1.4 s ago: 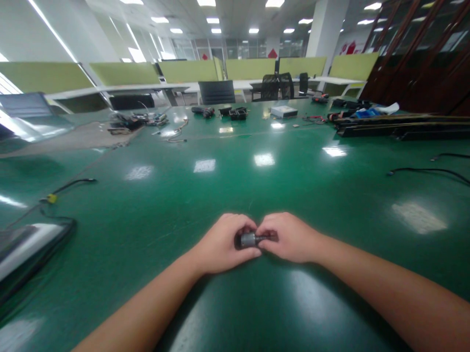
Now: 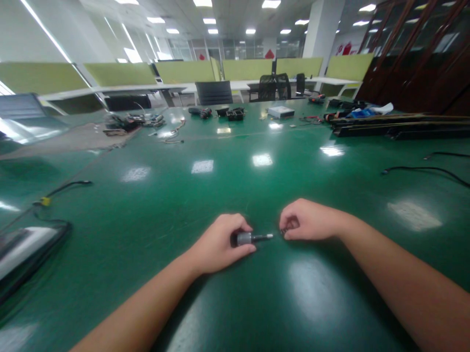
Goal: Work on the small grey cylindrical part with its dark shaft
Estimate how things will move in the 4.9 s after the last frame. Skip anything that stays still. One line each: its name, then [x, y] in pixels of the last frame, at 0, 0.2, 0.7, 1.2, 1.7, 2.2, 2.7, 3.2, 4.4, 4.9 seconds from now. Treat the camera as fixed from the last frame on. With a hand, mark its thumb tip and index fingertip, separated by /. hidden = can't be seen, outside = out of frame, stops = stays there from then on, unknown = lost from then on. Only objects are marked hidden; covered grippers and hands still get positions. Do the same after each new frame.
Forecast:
small dark metal spring: [283, 234] [278, 234] [265, 233] [265, 232] [265, 232] [277, 231] [279, 231] [266, 232] [272, 233] [282, 233]
left hand: [253, 249]/[250, 236] [255, 248]/[252, 235] [262, 247]/[259, 232] [262, 242]/[257, 235] [262, 243]/[256, 234] [259, 246]/[254, 236] [259, 246]/[253, 235] [263, 244]/[258, 233] [261, 248]/[257, 236] [257, 253]/[253, 237]
right hand: [287, 238]/[285, 236] [283, 241]/[280, 238] [263, 240]/[261, 237] [263, 240]/[261, 237] [265, 240]/[262, 237] [281, 238]/[278, 236] [281, 238]/[278, 235] [263, 240]/[261, 237] [274, 238]/[272, 236] [285, 238]/[283, 235]

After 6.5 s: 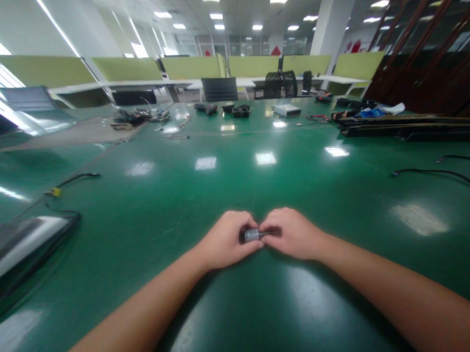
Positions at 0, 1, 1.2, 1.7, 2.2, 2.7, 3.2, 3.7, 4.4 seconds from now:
small dark metal spring: [265, 233] [284, 233] [278, 234] [267, 233] [266, 232] [268, 234] [277, 233] [279, 233] [267, 233]
left hand: [262, 244]/[257, 235] [253, 251]/[249, 239] [255, 251]/[250, 238] [264, 245]/[260, 232] [263, 243]/[260, 234] [262, 246]/[259, 235] [258, 248]/[255, 236] [257, 250]/[254, 237] [265, 248]/[262, 231]
right hand: [263, 240]/[260, 238] [288, 239]/[285, 236] [281, 241]/[279, 237] [264, 240]/[261, 237] [265, 240]/[262, 237] [270, 240]/[267, 236] [281, 238]/[278, 236] [282, 239]/[279, 235] [265, 240]/[263, 237]

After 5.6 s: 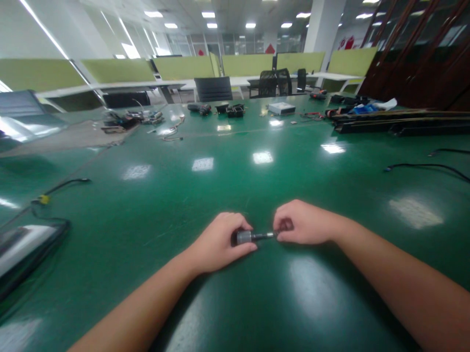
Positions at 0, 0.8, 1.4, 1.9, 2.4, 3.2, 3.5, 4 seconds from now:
small dark metal spring: [277, 233] [271, 234] [260, 233] [259, 233] [261, 234] [279, 233] [271, 233] [260, 233]
right hand: [280, 239]/[277, 236] [271, 242]/[269, 238] [261, 240]/[255, 236] [258, 241]/[253, 238] [262, 241]/[257, 239] [284, 236]/[281, 236] [276, 240]/[273, 238] [258, 242]/[255, 240]

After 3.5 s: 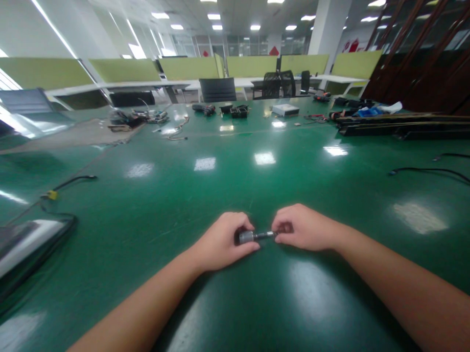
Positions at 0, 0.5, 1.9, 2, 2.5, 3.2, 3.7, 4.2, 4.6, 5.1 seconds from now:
small dark metal spring: [275, 233] [265, 232] [275, 235] [282, 233] [273, 235] [265, 233] [266, 234] [272, 234] [283, 233] [269, 234]
right hand: [279, 239]/[277, 237] [263, 241]/[260, 239] [281, 240]/[276, 238] [287, 238]/[282, 236] [276, 242]/[273, 239] [263, 240]/[261, 238] [267, 240]/[264, 237] [275, 239]/[272, 237] [286, 236]/[283, 235] [270, 240]/[269, 237]

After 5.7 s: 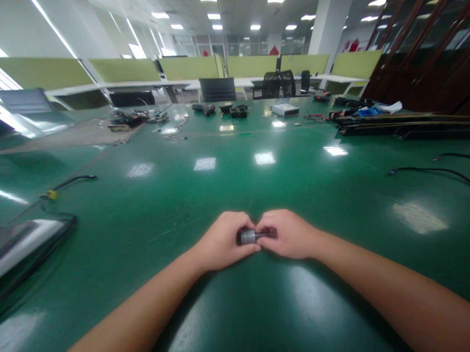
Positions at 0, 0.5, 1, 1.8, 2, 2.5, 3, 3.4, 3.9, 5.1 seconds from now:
right hand: [259, 243]/[257, 240] [260, 242]/[257, 239] [269, 241]/[265, 239] [271, 242]/[270, 238] [258, 238]/[255, 237] [260, 240]/[255, 237] [260, 241]/[256, 238] [263, 243]/[257, 239] [274, 241]/[271, 239] [258, 240]/[255, 238]

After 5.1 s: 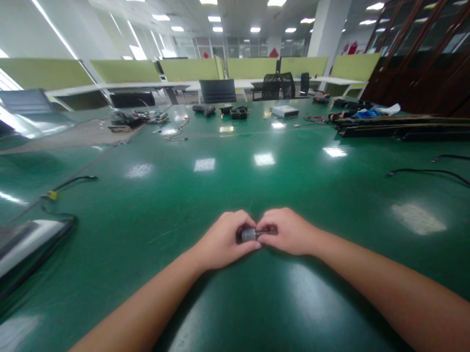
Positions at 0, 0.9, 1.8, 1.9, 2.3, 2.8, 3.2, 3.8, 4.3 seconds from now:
grey cylindrical part with dark shaft: [249, 235] [247, 235] [239, 240] [239, 239] [242, 238] [243, 236] [248, 234] [246, 236] [243, 238]
small dark metal spring: [261, 232] [263, 234] [277, 237] [276, 236] [265, 237] [269, 235] [260, 233] [260, 233] [268, 236]
left hand: [259, 246]/[256, 232] [256, 245]/[252, 236] [247, 252]/[245, 239] [247, 251]/[245, 238] [250, 248]/[247, 236] [250, 245]/[247, 233] [255, 243]/[253, 232] [251, 244]/[251, 234] [248, 246]/[249, 234]
right hand: [259, 240]/[256, 237] [263, 240]/[260, 238] [281, 243]/[278, 240] [280, 242]/[278, 239] [267, 243]/[264, 238] [271, 242]/[270, 239] [257, 239]/[256, 236] [259, 241]/[256, 236] [271, 241]/[270, 238]

